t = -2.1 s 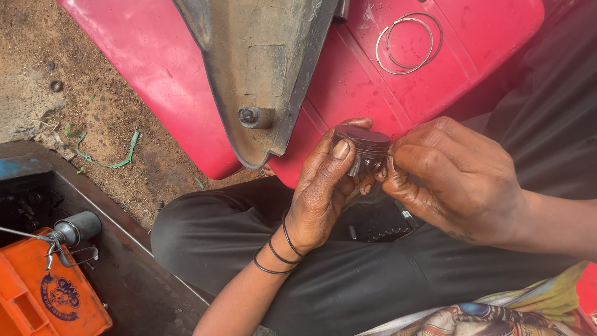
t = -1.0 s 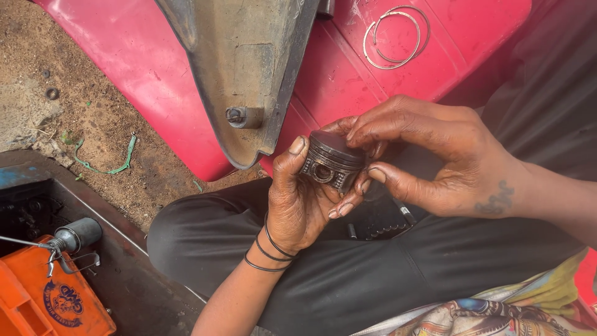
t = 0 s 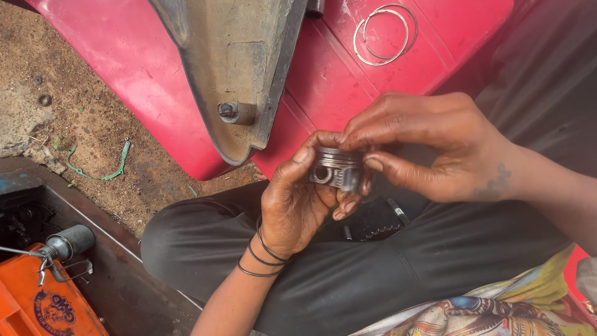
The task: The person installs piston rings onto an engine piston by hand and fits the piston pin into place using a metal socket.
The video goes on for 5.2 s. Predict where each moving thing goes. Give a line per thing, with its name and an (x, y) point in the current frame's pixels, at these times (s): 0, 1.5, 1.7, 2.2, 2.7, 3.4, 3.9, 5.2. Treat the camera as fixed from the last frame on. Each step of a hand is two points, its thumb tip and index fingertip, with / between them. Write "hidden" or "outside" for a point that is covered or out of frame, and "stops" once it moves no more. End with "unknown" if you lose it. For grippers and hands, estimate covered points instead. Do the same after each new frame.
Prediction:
dark metal engine piston: (337, 169) (348, 171) (351, 170) (338, 176) (334, 168) (335, 170) (345, 175) (342, 176)
left hand: (305, 147)/(345, 143) (333, 158)/(358, 139) (336, 160)/(361, 135) (309, 165)/(358, 141) (318, 176)/(356, 158) (328, 176)/(357, 159) (344, 193)/(363, 163) (361, 190)/(323, 135)
right hand: (375, 162)/(355, 139) (363, 173)/(392, 143) (365, 175)/(396, 142) (395, 143)/(425, 105) (383, 182)/(368, 143) (368, 186)/(361, 152) (387, 195)/(348, 145) (375, 208)/(338, 135)

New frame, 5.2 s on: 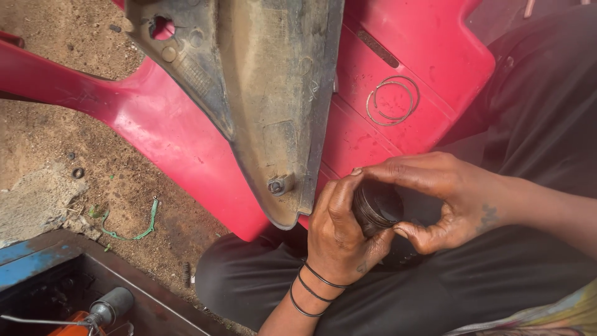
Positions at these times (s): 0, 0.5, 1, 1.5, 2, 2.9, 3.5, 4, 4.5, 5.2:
dark metal engine piston: (376, 207) (393, 210) (387, 201) (396, 199) (391, 170) (406, 219) (405, 203) (371, 158) (367, 150) (345, 150)
tubular metal socket wrench: (337, 64) (337, 64) (337, 64) (337, 64) (337, 64) (346, 59) (351, 55) (468, 103) (422, 162) (456, 159)
left hand: (394, 217)/(356, 173) (402, 240)/(371, 184) (405, 226)/(368, 181) (420, 217)/(380, 191) (407, 210)/(383, 136) (365, 238)/(436, 203) (375, 235)/(412, 169) (376, 194)/(352, 136) (371, 178)/(363, 127) (340, 170)/(355, 127)
right hand: (410, 233)/(367, 171) (406, 239)/(397, 181) (422, 226)/(402, 168) (422, 225)/(391, 170) (427, 172)/(401, 123) (361, 42)/(346, 15) (377, 26)/(353, 3) (464, 144)/(473, 94) (429, 192)/(449, 148) (445, 188)/(477, 138)

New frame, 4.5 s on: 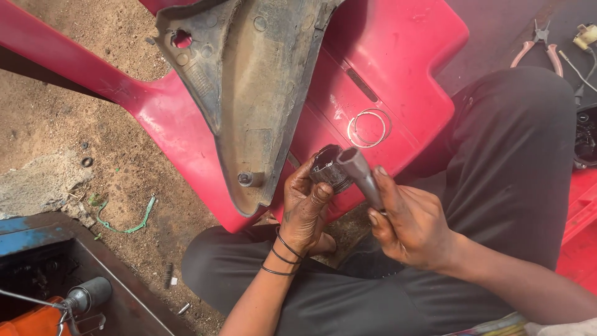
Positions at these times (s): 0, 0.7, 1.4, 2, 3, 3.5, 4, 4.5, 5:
dark metal engine piston: (330, 168) (312, 164) (319, 162) (316, 171) (310, 178) (311, 184) (320, 172) (335, 167) (331, 176)
tubular metal socket wrench: (362, 177) (386, 180) (324, 182) (340, 179) (347, 188) (359, 195) (376, 175) (412, 176) (369, 179)
left hand: (326, 187)/(332, 152) (301, 176)/(325, 150) (277, 158)/(328, 157) (280, 156)/(329, 164) (292, 157)/(323, 167) (296, 164)/(324, 165) (299, 157)/(336, 150) (309, 161)/(337, 164) (313, 167)/(338, 155)
right hand: (374, 210)/(383, 170) (386, 208)/(406, 166) (346, 215)/(342, 178) (359, 212)/(364, 170) (362, 225)/(369, 179) (362, 232)/(371, 182) (377, 216)/(384, 165) (389, 217)/(407, 164) (380, 222)/(385, 169)

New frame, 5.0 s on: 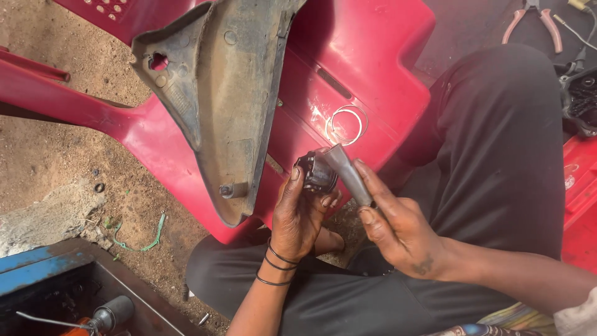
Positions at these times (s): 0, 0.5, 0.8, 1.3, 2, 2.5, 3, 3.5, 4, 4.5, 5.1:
dark metal engine piston: (316, 174) (307, 177) (314, 180) (316, 186) (326, 193) (340, 203) (341, 202) (334, 191) (336, 190) (323, 179) (328, 181)
tubular metal socket wrench: (349, 175) (335, 178) (340, 174) (378, 172) (345, 170) (370, 173) (367, 170) (373, 177) (358, 187) (365, 179) (377, 186)
left hand: (295, 167)/(322, 150) (297, 178)/(301, 149) (306, 182)/(302, 152) (313, 185)/(308, 161) (321, 189)/(329, 170) (345, 206)/(347, 186) (344, 203)/(350, 184) (339, 193)/(338, 151) (331, 198)/(339, 166) (318, 177)/(323, 142) (318, 180)/(326, 144)
right hand: (370, 217)/(371, 161) (355, 220)/(364, 164) (360, 216)/(365, 160) (381, 214)/(391, 162) (361, 208)/(364, 160) (386, 214)/(383, 157) (386, 213)/(381, 156) (392, 218)/(391, 162) (373, 221)/(377, 175) (376, 212)/(379, 165) (372, 212)/(376, 176)

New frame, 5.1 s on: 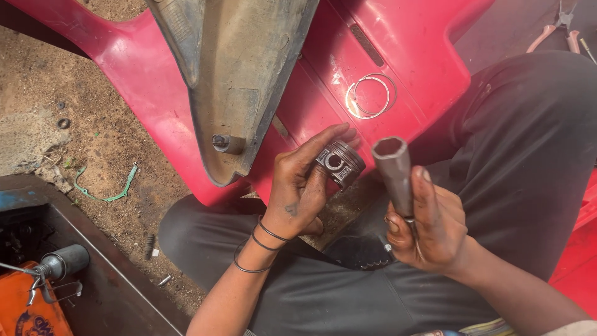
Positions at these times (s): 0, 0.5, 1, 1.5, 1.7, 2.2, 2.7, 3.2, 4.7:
dark metal engine piston: (340, 164) (331, 156) (316, 152) (336, 163) (338, 168) (345, 173) (348, 174) (324, 162) (307, 144)
tubular metal socket wrench: (396, 177) (364, 165) (389, 156) (426, 125) (443, 118) (458, 117) (451, 132) (429, 135) (388, 166)
left hand: (329, 162)/(347, 124) (327, 146)/(345, 122) (318, 147)/(335, 122) (314, 168)/(323, 116) (318, 174)/(328, 127) (343, 181)/(327, 151) (342, 183)/(338, 143) (315, 156)/(326, 144) (313, 145)/(321, 141)
right hand: (382, 205)/(401, 165) (376, 195)/(390, 167) (381, 187)/(409, 143) (422, 168)/(446, 106) (435, 163)/(459, 101) (446, 162)/(474, 101) (435, 178)/(474, 117) (422, 181)/(450, 122) (386, 197)/(402, 148)

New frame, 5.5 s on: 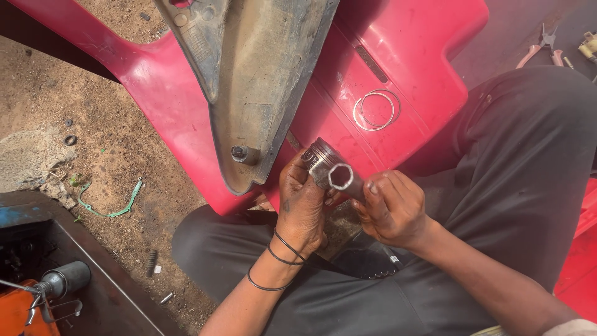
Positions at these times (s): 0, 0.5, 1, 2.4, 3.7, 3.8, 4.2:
dark metal engine piston: (322, 162) (318, 158) (336, 164) (353, 145) hidden hidden hidden
tubular metal socket wrench: (350, 182) (333, 170) (404, 68) (394, 48) hidden hidden hidden
left hand: (329, 158)/(332, 153) (327, 164)/(328, 155) (331, 162)/(348, 158) (353, 138)/(361, 122) (517, 92)/(516, 82) (520, 99)/(517, 88) (544, 94)/(537, 86)
right hand: (351, 193)/(363, 176) (354, 189)/(359, 159) (414, 107)/(421, 55) (388, 108)/(383, 60) (521, 159)/(535, 137) (542, 170)/(555, 151) (544, 196)/(549, 184)

